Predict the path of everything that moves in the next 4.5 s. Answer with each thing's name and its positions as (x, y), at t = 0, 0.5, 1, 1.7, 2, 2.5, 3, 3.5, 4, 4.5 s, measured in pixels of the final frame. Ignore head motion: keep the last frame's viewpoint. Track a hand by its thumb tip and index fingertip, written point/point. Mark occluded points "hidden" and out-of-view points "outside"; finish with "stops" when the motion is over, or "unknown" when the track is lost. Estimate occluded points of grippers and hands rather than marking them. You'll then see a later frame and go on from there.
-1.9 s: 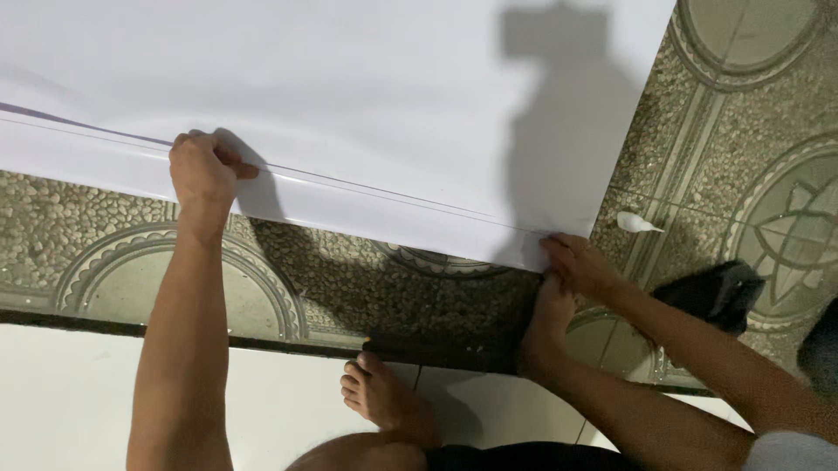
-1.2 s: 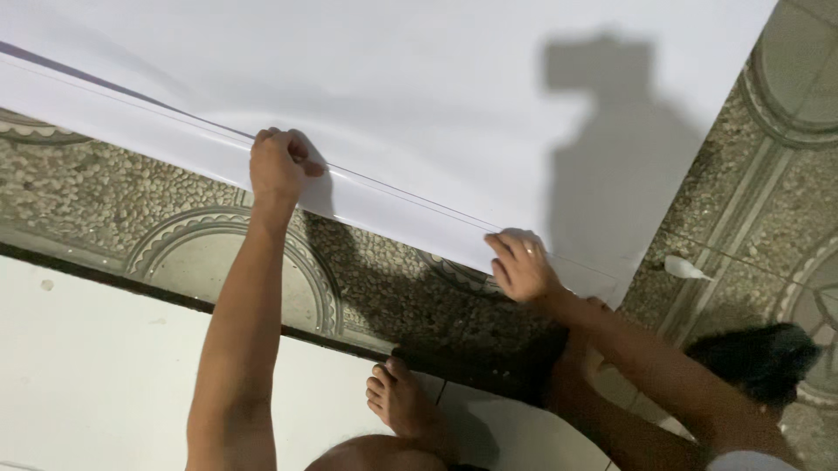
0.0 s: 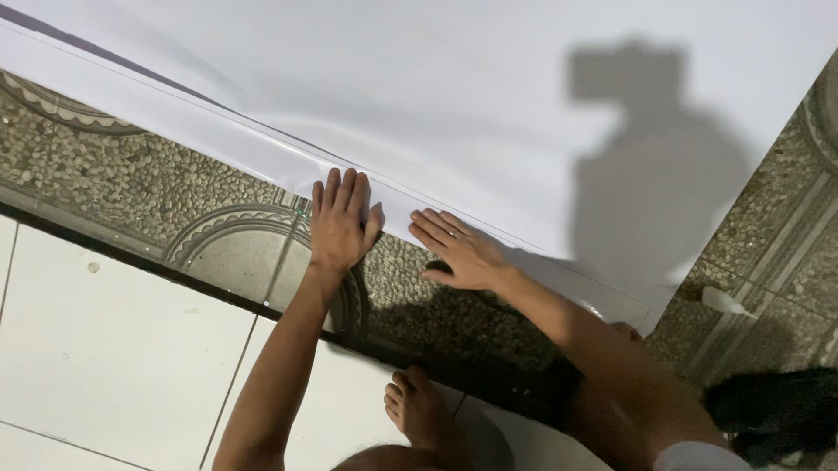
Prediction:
small white glue bottle: (720, 301) (720, 301) (720, 301) (720, 301) (720, 301) (720, 301) (720, 301) (735, 311) (574, 213) (522, 157)
left hand: (378, 206)/(364, 175) (422, 236)/(427, 209) (448, 247)/(439, 211) (498, 281)/(507, 242) (497, 278)/(506, 242) (440, 265)/(441, 224) (397, 242)/(395, 210) (397, 240)/(394, 208) (360, 226)/(351, 193) (339, 222)/(335, 183)
right hand: (419, 275)/(408, 227) (435, 276)/(422, 228) (507, 318)/(493, 266) (608, 335)/(603, 301) (632, 344)/(629, 308) (402, 389)/(405, 397) (386, 409)/(403, 410) (457, 389)/(471, 390) (556, 236)/(563, 220) (476, 174)/(464, 147)

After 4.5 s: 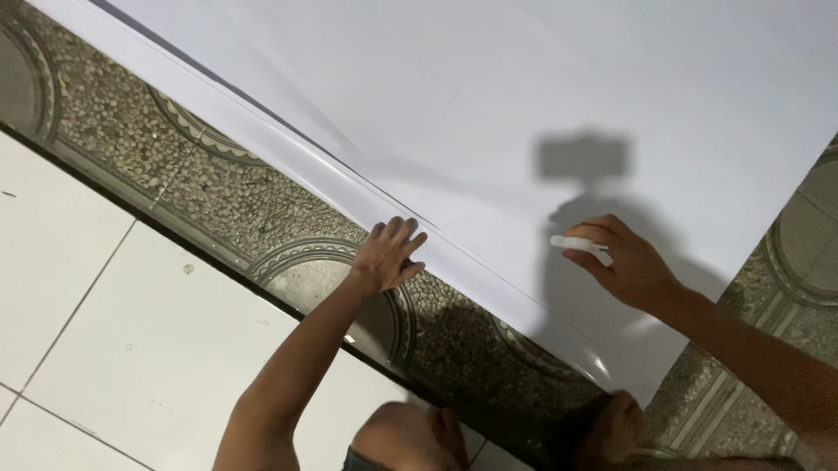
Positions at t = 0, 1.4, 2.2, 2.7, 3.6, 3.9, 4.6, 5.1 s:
small white glue bottle: (576, 243) (404, 220) (368, 303) stops
large white banner sheet: (504, 150) (504, 150) (412, 118) (421, 148) (405, 140) (396, 125) (379, 103) (370, 91)
left hand: (422, 268)/(423, 236) (337, 206)/(341, 178) (296, 155)/(289, 129) (302, 152)/(287, 125) (300, 148)/(284, 123) (291, 143)/(279, 125) (269, 135)/(259, 112) (239, 120)/(250, 101)
right hand: (572, 254)/(566, 234) (406, 230)/(402, 223) (378, 313)/(360, 292) (531, 339)/(537, 322) (402, 272)/(391, 243) (324, 220)/(307, 182) (269, 192)/(254, 155) (261, 188)/(249, 152)

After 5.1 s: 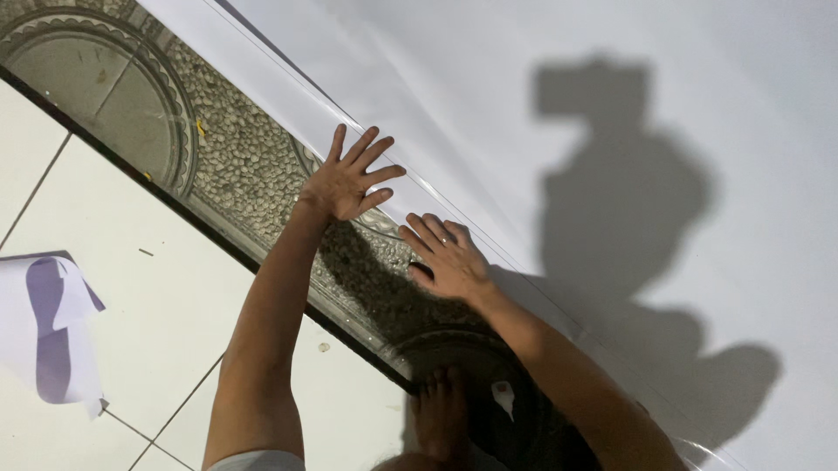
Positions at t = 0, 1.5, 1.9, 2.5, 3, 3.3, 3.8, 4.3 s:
small white glue bottle: (503, 395) (438, 275) (478, 197) (445, 181) (428, 187) (427, 189) (465, 219) (552, 286)
large white banner sheet: (563, 183) (567, 184) (568, 187) (562, 196) (562, 193) (566, 193) (569, 198) (565, 209)
left hand: (395, 193)/(405, 167) (396, 173)/(397, 171) (389, 165)/(392, 162) (398, 158)/(398, 162) (389, 149)/(395, 156) stops
right hand: (407, 267)/(399, 227) (426, 286)/(419, 274) (464, 207)/(464, 184) (442, 188)/(445, 165) (425, 195)/(424, 178) (424, 197)/(422, 181) (464, 228)/(460, 213) (552, 294)/(548, 280)

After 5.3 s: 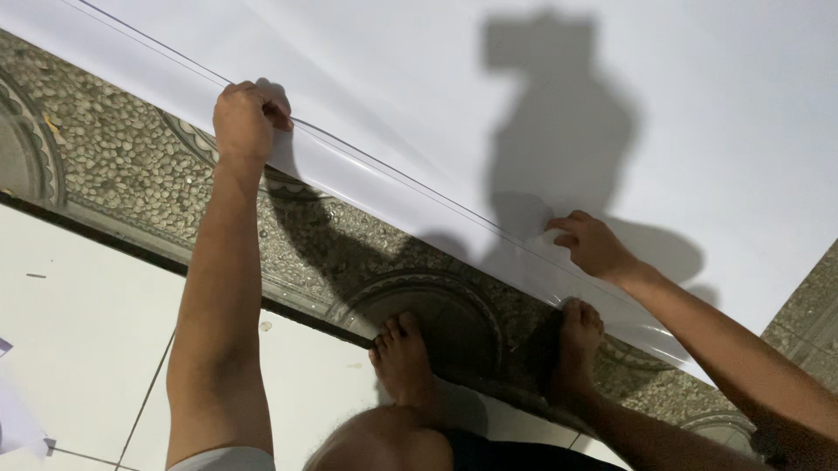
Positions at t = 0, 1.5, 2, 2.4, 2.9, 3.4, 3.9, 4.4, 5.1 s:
small white glue bottle: (553, 237) (463, 327) stops
large white banner sheet: (471, 137) (478, 139) (481, 131) (479, 126) (472, 140) (463, 135) (452, 120) (433, 107) (431, 108)
left hand: (267, 125)/(289, 123) (274, 126)/(283, 121) (268, 119)/(278, 124) (266, 114)/(274, 119) (266, 113)/(270, 111) (283, 126)/(273, 113) (284, 124)/(278, 107) (299, 158)/(289, 123) (299, 162)/(299, 130)
right hand: (559, 236)/(545, 229) (503, 341)/(460, 316) (475, 297)/(460, 258) (465, 287)/(455, 244) (408, 260)/(390, 211) (379, 240)/(376, 189) (308, 204)/(298, 148) (300, 205)/(299, 147) (310, 202)/(303, 152)

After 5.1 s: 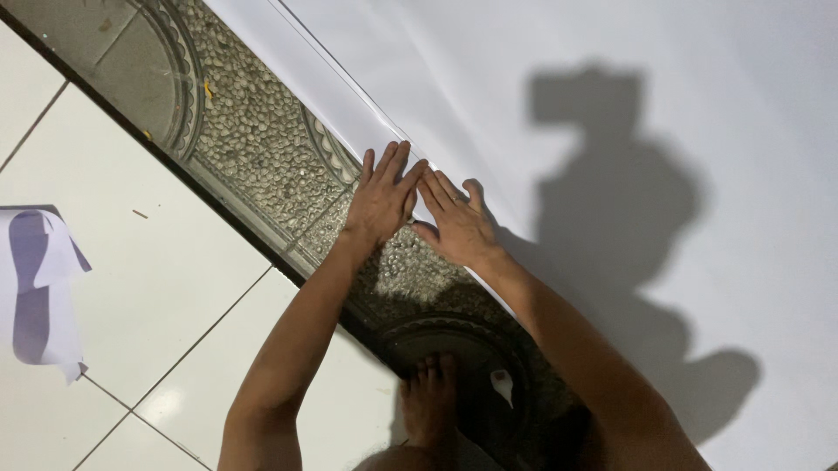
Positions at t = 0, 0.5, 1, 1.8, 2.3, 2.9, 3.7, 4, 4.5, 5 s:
small white glue bottle: (501, 383) (501, 383) (501, 383) (501, 383) (501, 383) (501, 383) (497, 369) (507, 342) (532, 358) (520, 303)
large white banner sheet: (576, 190) (579, 193) (583, 207) stops
left hand: (416, 189)/(426, 161) (429, 200)/(434, 172) (471, 252)/(487, 224) (481, 260)/(493, 228) (484, 260)/(492, 229) (486, 256)/(492, 229) (465, 242)/(470, 214) (419, 207)/(423, 174) (408, 211)/(418, 175) (403, 191)/(413, 174)
right hand: (411, 227)/(420, 181) (433, 246)/(441, 207) (466, 285)/(478, 242) (539, 361)/(553, 317) (546, 367)/(558, 323) (579, 388)/(587, 350) (498, 372)/(488, 355) (504, 348)/(494, 328) (537, 367)/(511, 333) (529, 309)/(501, 286)

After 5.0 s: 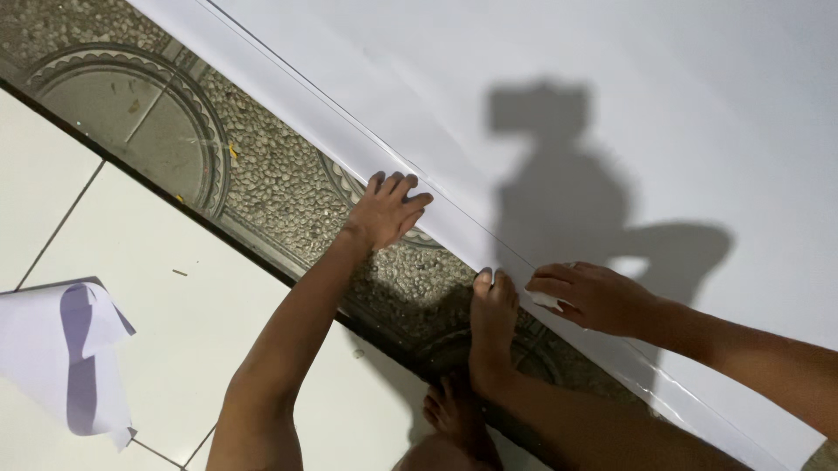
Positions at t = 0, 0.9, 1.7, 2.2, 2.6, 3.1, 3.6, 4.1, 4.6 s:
small white glue bottle: (545, 300) (800, 355) (793, 409) (834, 411) (821, 376) (738, 421) (673, 435) (611, 431) (583, 416)
large white banner sheet: (563, 183) (563, 183) (563, 183) (563, 183) (563, 183) (654, 270) (647, 266) (653, 264) (638, 265)
left hand: (421, 215)/(427, 199) (575, 239)/(576, 217) (695, 331)/(684, 297) (599, 355)/(600, 320) (597, 346)/(581, 316) (586, 334)/(571, 304) (581, 339)/(566, 298) (575, 325)/(568, 303) (532, 277)/(526, 240)
right hand: (554, 303)/(526, 287) (785, 354)/(813, 353) (778, 410)/(779, 406) (815, 404)/(808, 428) (800, 375)/(808, 365) (727, 420)/(721, 403) (677, 445)/(661, 419) (611, 434)/(603, 419) (593, 429)/(581, 400)

